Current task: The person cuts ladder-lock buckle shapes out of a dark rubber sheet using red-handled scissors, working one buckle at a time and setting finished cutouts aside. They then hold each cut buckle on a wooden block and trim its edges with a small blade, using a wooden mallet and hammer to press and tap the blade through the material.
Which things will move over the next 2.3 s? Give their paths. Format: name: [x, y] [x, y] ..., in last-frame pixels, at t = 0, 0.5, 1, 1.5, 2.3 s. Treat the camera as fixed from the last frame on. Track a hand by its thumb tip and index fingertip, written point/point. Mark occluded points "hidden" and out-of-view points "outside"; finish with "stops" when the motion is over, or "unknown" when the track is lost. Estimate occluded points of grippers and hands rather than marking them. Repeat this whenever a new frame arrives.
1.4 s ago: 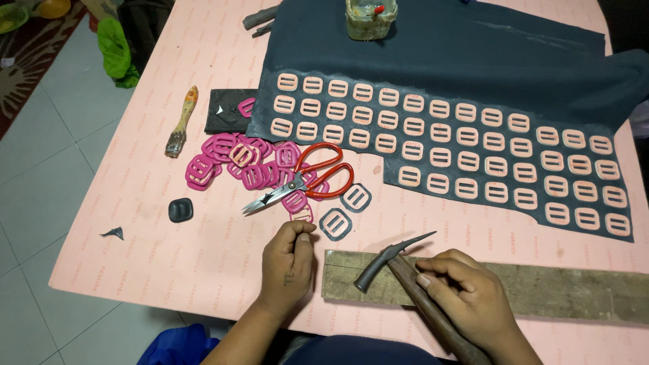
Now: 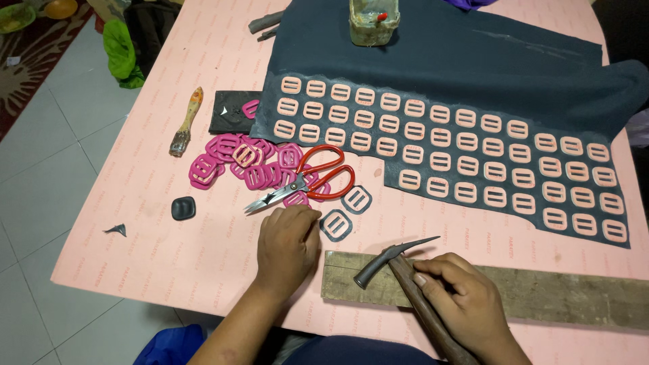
dark rubber-backed buckle cutout: [337, 225] [337, 223] [340, 227] [411, 276] [396, 300]
left hand: [317, 224]/[317, 217] [339, 234]/[330, 209] [341, 236]/[339, 223] [386, 297]/[396, 260] [393, 303]/[401, 296]
right hand: [420, 279]/[417, 265] [420, 276]/[415, 264] [422, 281]/[417, 266] [429, 274]/[421, 251] [422, 298]/[415, 294]

